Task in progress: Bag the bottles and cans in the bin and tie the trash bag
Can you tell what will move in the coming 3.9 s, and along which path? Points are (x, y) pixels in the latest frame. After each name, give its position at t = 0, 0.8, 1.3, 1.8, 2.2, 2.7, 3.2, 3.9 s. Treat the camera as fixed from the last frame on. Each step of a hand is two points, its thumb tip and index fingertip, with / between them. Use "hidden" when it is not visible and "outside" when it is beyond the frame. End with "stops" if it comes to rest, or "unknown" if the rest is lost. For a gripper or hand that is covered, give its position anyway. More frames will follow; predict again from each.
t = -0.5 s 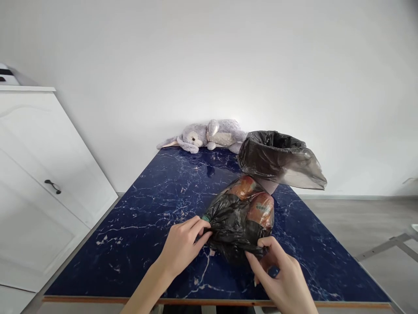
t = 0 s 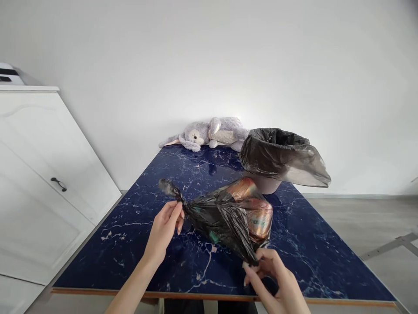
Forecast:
black plastic bag: (229, 218) (224, 233) (225, 232) (220, 238) (222, 249) (222, 251) (227, 249) (221, 255)
clear bottle with teal cap: hidden hidden hidden hidden hidden hidden (212, 249) (119, 220)
left hand: (184, 203)/(183, 214) (194, 263)/(203, 259) (193, 215)/(181, 212) (204, 254)/(220, 252) (209, 249)/(217, 240) (193, 244)/(191, 247) (199, 265)/(198, 240) (64, 231)/(64, 221)
right hand: (249, 265)/(252, 262) (226, 262)/(229, 270) (221, 250)/(224, 249) (233, 243)/(240, 254) (252, 252)/(259, 269) (263, 263)/(270, 279) (290, 254)/(288, 260) (265, 257)/(264, 231)

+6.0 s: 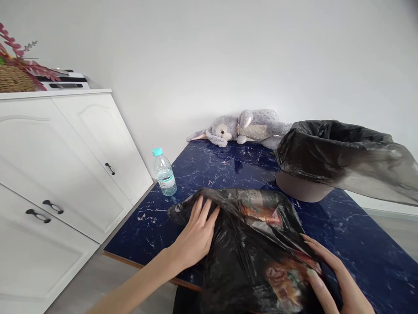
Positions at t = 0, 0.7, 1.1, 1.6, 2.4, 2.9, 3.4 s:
black plastic bag: (248, 249) (242, 237) (242, 239) (241, 239) hidden hidden (242, 248)
clear bottle with teal cap: hidden hidden hidden (220, 205) (135, 197) (147, 190) (147, 186)
left hand: (210, 225)/(222, 207) (216, 200)/(226, 190) (216, 201)/(216, 198) (220, 208)/(215, 201) (132, 170)/(119, 178) (142, 165)/(129, 176) (129, 179)/(117, 187)
right hand: (308, 272)/(307, 243) (300, 270)/(302, 240) (295, 271)/(298, 240) (296, 269)/(294, 238) unknown

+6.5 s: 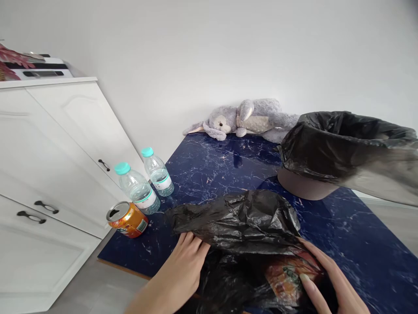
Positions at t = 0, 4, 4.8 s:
black plastic bag: (242, 249) (261, 263) (245, 251)
left hand: (191, 264)/(222, 241) (238, 253)/(240, 236) (235, 275)/(241, 213)

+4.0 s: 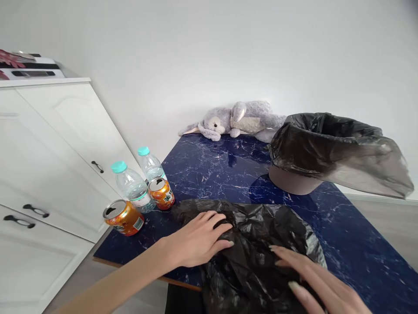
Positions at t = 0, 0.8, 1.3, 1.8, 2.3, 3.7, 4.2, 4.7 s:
black plastic bag: (251, 253) (238, 245) (241, 245) (241, 246) (230, 235) hidden (269, 239) (287, 246)
left hand: (230, 246)/(232, 230) (228, 266)/(234, 209) (194, 290)/(216, 256) (182, 251)/(195, 245) (241, 270)/(269, 249) unknown
right hand: (288, 283)/(269, 249) (271, 254)/(272, 221) (284, 301)/(274, 251) unknown

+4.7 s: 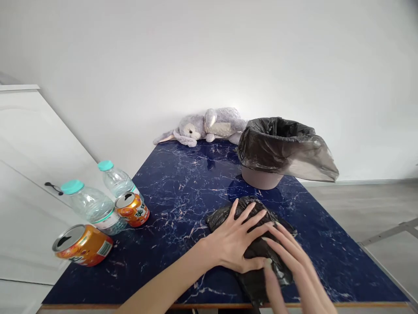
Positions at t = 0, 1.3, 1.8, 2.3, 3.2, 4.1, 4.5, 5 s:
black plastic bag: (255, 244) (257, 247) (258, 235) (276, 217) (304, 217) stops
small bin with black liner: (273, 153) (273, 153) (273, 153) (273, 153) (263, 156) (205, 186) (211, 182) (211, 182)
left hand: (270, 268)/(277, 223) (235, 247)/(235, 245) (232, 216)/(233, 208) (209, 200)/(211, 202) (202, 208)/(205, 211) (168, 194)/(176, 190) (171, 194)/(181, 190) (170, 192)/(180, 191)
right hand: (267, 267)/(266, 234) (290, 260)/(284, 253) (233, 260)/(232, 230) (267, 234)/(260, 213) (261, 143)/(267, 143) (228, 190)/(233, 145) (249, 231)/(255, 206) (239, 238)/(239, 219)

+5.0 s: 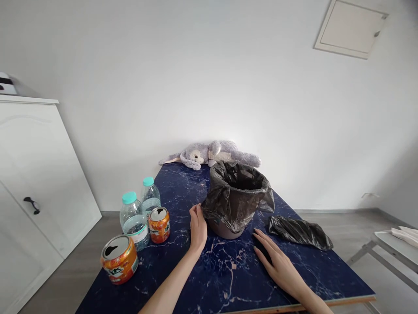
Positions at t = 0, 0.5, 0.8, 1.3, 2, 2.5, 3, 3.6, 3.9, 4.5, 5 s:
clear bottle with teal cap: (151, 198) (151, 198) (151, 198) (151, 198) (151, 198) (151, 198) (151, 198) (164, 186) (186, 185) (233, 182) (248, 191)
left hand: (197, 206)/(201, 207) (193, 218)/(196, 217) (192, 237)/(191, 233) (196, 233)/(189, 232) (202, 231)/(195, 234) (200, 239)/(198, 240) (190, 206)/(190, 194) (167, 171)/(162, 166) unknown
right hand: (256, 250)/(253, 234) (259, 251)/(253, 235) (259, 250)/(252, 235) (253, 249)/(246, 234) (253, 252)/(246, 236) (254, 255)/(250, 237) (255, 257)/(249, 238) (253, 259)/(247, 241) (283, 214)/(277, 207) (238, 171)/(237, 161) (240, 172)/(237, 161)

